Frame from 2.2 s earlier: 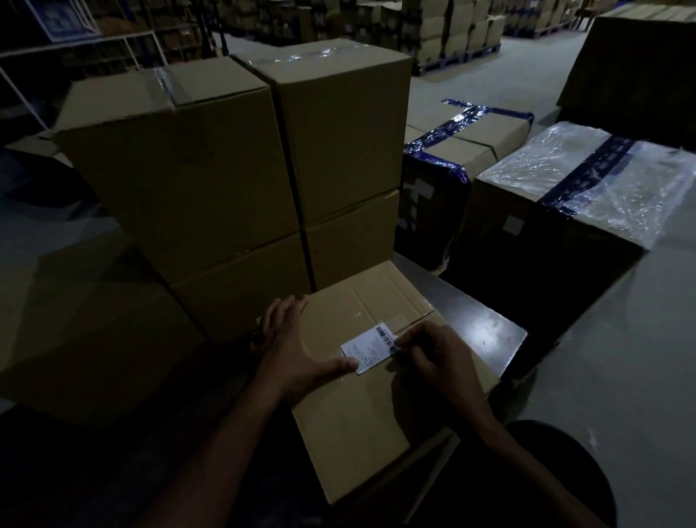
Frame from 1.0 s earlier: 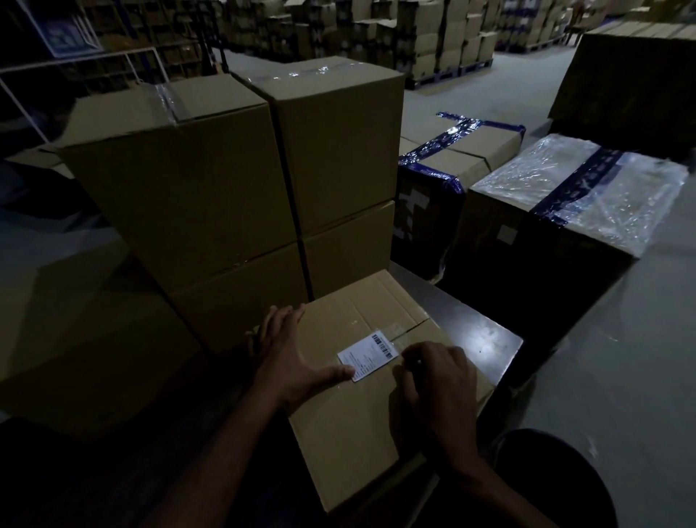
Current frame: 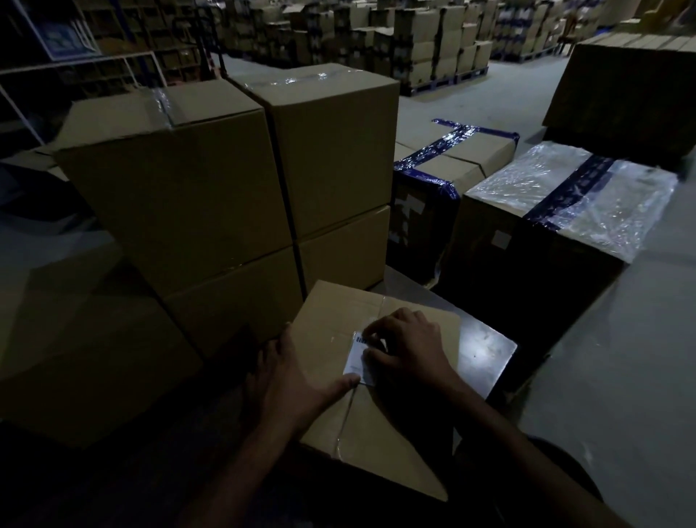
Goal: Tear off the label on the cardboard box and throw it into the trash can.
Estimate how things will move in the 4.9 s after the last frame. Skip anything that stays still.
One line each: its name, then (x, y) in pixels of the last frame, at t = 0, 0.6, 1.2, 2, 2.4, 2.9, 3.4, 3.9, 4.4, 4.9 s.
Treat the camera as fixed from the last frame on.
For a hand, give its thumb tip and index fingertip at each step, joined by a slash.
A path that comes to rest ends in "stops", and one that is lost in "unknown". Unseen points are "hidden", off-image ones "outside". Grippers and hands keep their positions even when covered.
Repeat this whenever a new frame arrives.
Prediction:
brown cardboard box: (372, 392) (374, 389) (377, 388) (364, 390) (383, 393) (390, 392) (391, 394) (392, 392) (390, 393) (380, 398)
left hand: (358, 372)/(284, 318) (357, 370)/(282, 317) (360, 370)/(284, 317) (339, 378)/(275, 330) (332, 368)/(266, 326) (370, 346)/(310, 299) (370, 349)/(313, 302) (371, 350)/(313, 302) (370, 350)/(310, 303) (348, 365)/(281, 346)
right hand: (365, 345)/(366, 331) (361, 342)/(356, 331) (366, 343)/(363, 334) (404, 354)/(402, 339) (392, 329)/(389, 325) (379, 340)/(380, 337) (380, 345)/(385, 339) (382, 345)/(385, 336) (385, 340)/(388, 328) (380, 368)/(378, 356)

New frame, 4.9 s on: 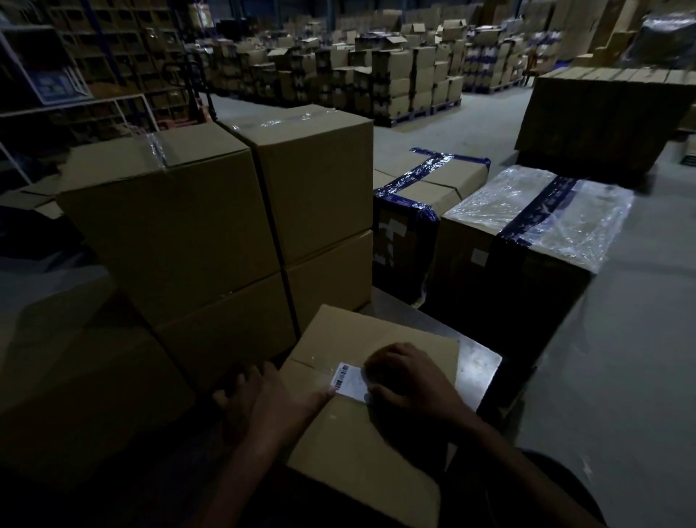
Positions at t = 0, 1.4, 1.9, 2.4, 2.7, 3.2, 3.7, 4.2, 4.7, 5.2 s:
brown cardboard box: (368, 414) (367, 413) (367, 414) (366, 410) (363, 402) stops
left hand: (335, 382)/(271, 368) (351, 380)/(286, 342) (352, 381)/(286, 343) (352, 378)/(283, 344) (338, 387)/(277, 368) (349, 388)/(280, 347) stops
right hand: (367, 384)/(364, 372) (364, 381)/(363, 371) (364, 383)/(367, 371) (375, 402)/(385, 387) (374, 383)/(381, 373) (371, 382)/(377, 369) (371, 381)/(375, 366) stops

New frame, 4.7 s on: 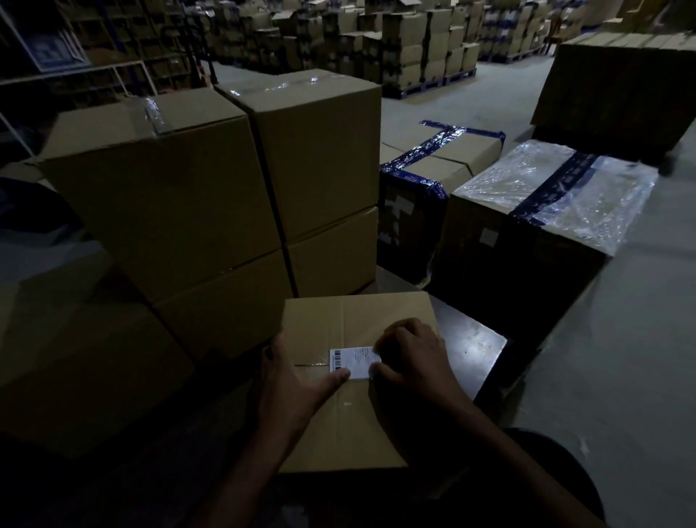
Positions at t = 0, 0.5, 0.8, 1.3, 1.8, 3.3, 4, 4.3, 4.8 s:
right hand: (370, 363)/(377, 342) (372, 364)/(376, 344) (370, 362)/(378, 342) (370, 362)/(376, 338) (369, 357)/(377, 339) (370, 352)/(380, 341) (362, 346)/(377, 341) (362, 347)/(377, 340) (361, 339)/(372, 337)

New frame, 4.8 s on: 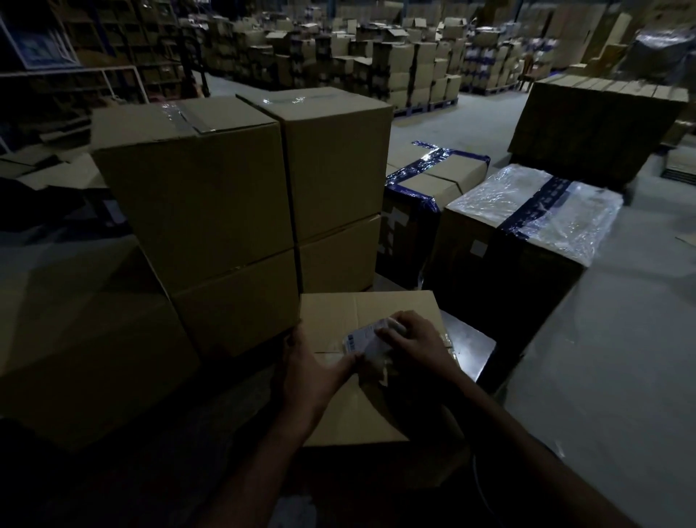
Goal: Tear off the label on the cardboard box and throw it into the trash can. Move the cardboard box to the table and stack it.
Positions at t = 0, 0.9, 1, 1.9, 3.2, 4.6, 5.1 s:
brown cardboard box: (370, 377) (356, 375) (353, 377) (331, 379) (331, 379) (142, 449) outside
white barcode label: (370, 341) (388, 327) (394, 334) (585, 462) hidden hidden hidden
left hand: (366, 351)/(303, 320) (306, 338)/(297, 319) (306, 338)/(298, 320) (580, 455)/(569, 436) (539, 335)/(528, 321) outside unknown
right hand: (375, 329)/(384, 328) (402, 320)/(400, 297) (412, 324)/(408, 304) (601, 474)/(598, 479) (523, 349)/(524, 349) (218, 452)/(227, 383) outside

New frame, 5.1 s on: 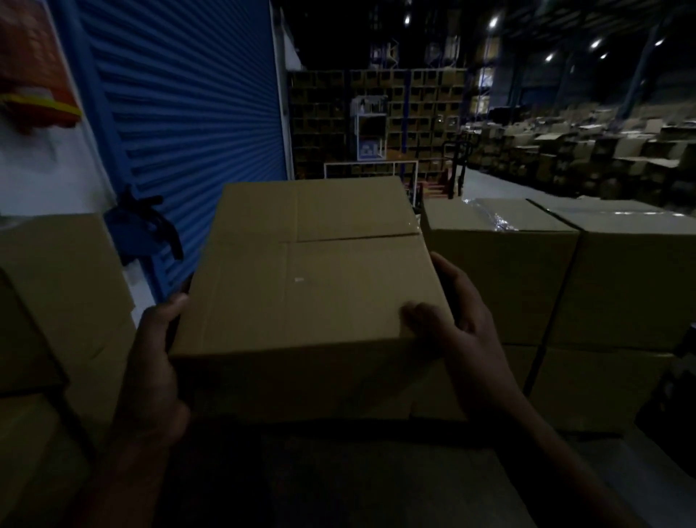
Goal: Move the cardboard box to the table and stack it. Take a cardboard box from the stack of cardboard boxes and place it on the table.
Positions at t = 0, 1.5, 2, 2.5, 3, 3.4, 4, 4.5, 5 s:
brown cardboard box: (310, 294) (354, 272) stops
brown cardboard box: (60, 294) (60, 294) (60, 294) (60, 294) (19, 306) (33, 308) (138, 336) (310, 442) outside
left hand: (188, 298)/(215, 288) (319, 228)/(293, 221) (230, 299)/(195, 284) outside outside outside outside (171, 481)/(152, 443) outside/(376, 527)
right hand: (414, 307)/(432, 251) (387, 250)/(396, 236) (272, 306)/(272, 289) (62, 327)/(71, 308) outside/(21, 248) outside/(3, 267) (105, 329)/(142, 320) (362, 497)/(390, 460) outside

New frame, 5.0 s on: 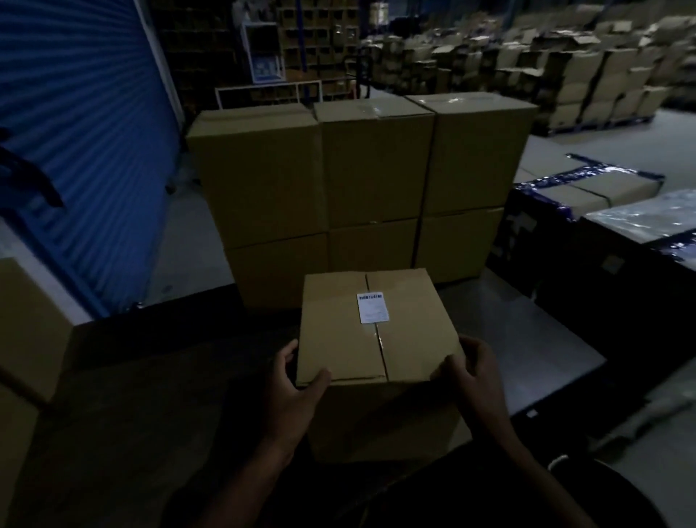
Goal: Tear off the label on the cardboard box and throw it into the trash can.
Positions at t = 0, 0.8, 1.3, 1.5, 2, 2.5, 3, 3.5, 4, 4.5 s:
brown cardboard box: (378, 359) (415, 351) (414, 356) (418, 352) (419, 351) (418, 350) (422, 344) (430, 359) (443, 369) (442, 371)
left hand: (330, 371)/(300, 339) (420, 321)/(364, 274) (413, 326)/(370, 273) (413, 321)/(376, 268) (415, 318)/(381, 267) (419, 317)/(383, 267) (425, 314)/(388, 265) (425, 292)/(402, 257) (425, 305)/(386, 285) (425, 306)/(387, 283)
right hand: (445, 355)/(456, 337) (419, 306)/(418, 300) (407, 302)/(410, 297) (408, 300)/(408, 290) (410, 298)/(408, 291) (417, 297)/(419, 294) (430, 297)/(438, 290) (442, 307)/(448, 297) (431, 306)/(432, 300) (432, 311)/(435, 304)

